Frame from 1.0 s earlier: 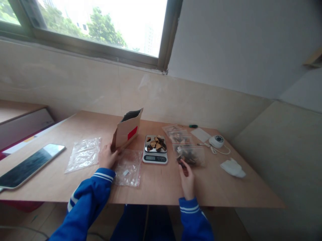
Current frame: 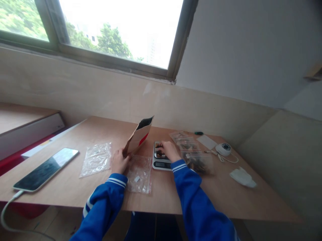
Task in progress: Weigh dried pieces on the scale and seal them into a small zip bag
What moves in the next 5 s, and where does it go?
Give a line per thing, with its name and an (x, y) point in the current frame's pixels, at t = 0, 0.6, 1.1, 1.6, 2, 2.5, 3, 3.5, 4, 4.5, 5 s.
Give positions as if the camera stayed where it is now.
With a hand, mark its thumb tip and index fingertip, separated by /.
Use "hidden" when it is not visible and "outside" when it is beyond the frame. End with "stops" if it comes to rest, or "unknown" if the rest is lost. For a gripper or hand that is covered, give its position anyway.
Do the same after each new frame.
brown paper pouch with red label: (139, 137) (139, 136) (139, 136) (139, 136) (138, 136) (139, 136) (139, 136) (139, 136) (131, 134) (132, 135) (135, 136)
tan dried piece: hidden hidden hidden hidden hidden (145, 143) (145, 143) (145, 143) (158, 154) (172, 165) (186, 176)
right hand: (159, 148)/(158, 146) (154, 150)/(155, 148) (156, 151)/(157, 149) (160, 149)/(158, 147) (159, 146)/(160, 146) (164, 142)/(165, 144) (163, 141)/(162, 139) (157, 141)/(155, 141) (146, 147)/(145, 143) (143, 148)/(141, 150) (188, 172)/(184, 170)

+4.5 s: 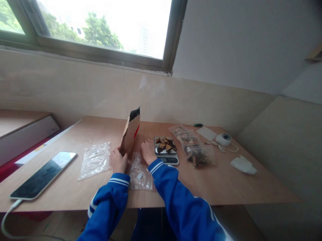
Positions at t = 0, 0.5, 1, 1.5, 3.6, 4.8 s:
small clear zip bag: (140, 173) (140, 173) (140, 173) (144, 166) (148, 151) (147, 151)
tan dried piece: (174, 160) (188, 170) (193, 176) hidden hidden hidden
left hand: (126, 151)/(121, 148) (129, 149)/(120, 144) (128, 152)/(128, 149) (148, 171)/(148, 173) (145, 152)/(143, 153) (143, 151)/(141, 152)
right hand: (144, 145)/(142, 147) (190, 166)/(186, 164) (195, 172)/(191, 169) (185, 175)/(179, 172) (163, 140)/(160, 133) (162, 150)/(161, 148)

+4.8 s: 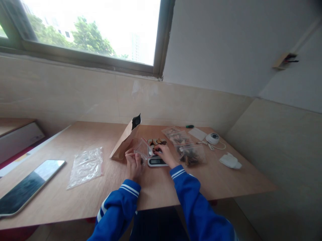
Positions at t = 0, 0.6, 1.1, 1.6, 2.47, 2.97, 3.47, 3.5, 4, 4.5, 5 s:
small clear zip bag: (141, 153) (141, 153) (140, 152) (140, 152) (139, 152) (139, 152) (145, 166) (147, 166) (156, 168) (158, 171) (158, 171)
pile of dried brown pieces: (157, 145) (159, 145) (160, 144) (148, 140) (143, 150) (139, 158) (145, 171) (147, 170) (154, 169) (156, 174) (156, 173)
left hand: (137, 154)/(135, 155) (136, 154)/(135, 155) (135, 153)/(134, 154) (135, 152)/(134, 154) (135, 152)/(133, 154) (132, 153)/(131, 155) (139, 152)/(145, 155) (138, 151)/(146, 154) (145, 157)/(146, 157) (146, 159)/(143, 160) (145, 159)/(142, 161)
right hand: (155, 152)/(154, 150) (153, 141)/(149, 138) (150, 144)/(147, 143) (149, 137)/(148, 137) (157, 137)/(154, 138) (153, 140)/(148, 138) (157, 155)/(157, 156) (160, 155)/(160, 156) (170, 160)/(168, 160) (173, 161)/(169, 161) (174, 160)/(171, 161)

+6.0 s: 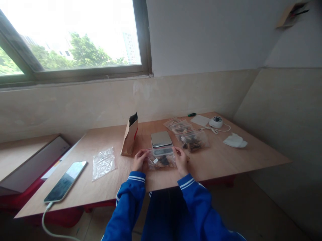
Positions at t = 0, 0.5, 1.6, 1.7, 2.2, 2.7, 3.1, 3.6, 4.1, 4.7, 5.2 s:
right hand: (174, 148)/(173, 148) (172, 149)/(170, 149) (173, 149)/(173, 149) (173, 149)/(172, 149) (169, 151)/(169, 151) (170, 151)/(169, 152) (170, 151)/(168, 151) (170, 151)/(169, 151) (170, 151)/(169, 151) (167, 152)/(166, 152) (167, 152)/(166, 153)

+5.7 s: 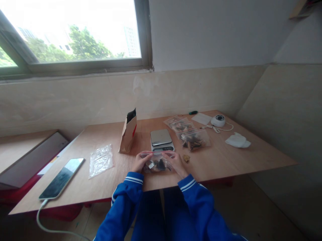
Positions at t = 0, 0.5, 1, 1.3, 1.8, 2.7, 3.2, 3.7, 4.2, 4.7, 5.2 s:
small clear zip bag: (158, 162) (158, 163) (151, 167) (151, 168) (151, 168) (197, 147) (198, 142) (190, 137) stops
pile of dried brown pieces: (159, 165) (159, 166) (153, 170) (154, 171) (152, 172) (200, 152) (197, 146) (189, 138) stops
left hand: (153, 154)/(153, 153) (154, 155)/(153, 155) (151, 155)/(150, 155) (152, 155)/(151, 156) (152, 155)/(151, 154) (138, 148)/(144, 153) (138, 148)/(144, 153) (140, 148)/(145, 153) (141, 148)/(146, 154) (142, 149)/(148, 155) (144, 151)/(149, 157)
right hand: (162, 153)/(161, 153) (164, 153)/(163, 153) (151, 154)/(151, 154) (154, 156)/(154, 157) (155, 154)/(153, 156) (196, 134)/(196, 136) (200, 141)/(200, 136) (189, 141)/(188, 138) (192, 145)/(187, 145) (185, 147)/(181, 144) (171, 142)/(168, 142)

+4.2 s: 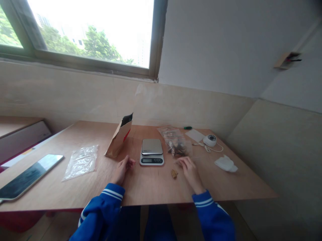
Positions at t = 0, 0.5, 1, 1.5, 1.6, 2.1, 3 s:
tan dried piece: (174, 174) (174, 174) (174, 174) (166, 170) (166, 171) (161, 145) (155, 149)
left hand: (130, 156)/(134, 163) (131, 157)/(136, 163) (133, 159)/(136, 166) (132, 160)/(137, 168) (131, 160)/(136, 168) (131, 159)/(136, 168) (117, 149)/(113, 141)
right hand: (183, 161)/(178, 160) (175, 162)/(172, 158) (162, 154)/(159, 153) (168, 172)/(164, 173) (167, 172)/(163, 172) (162, 146)/(159, 146) (173, 167)/(167, 165)

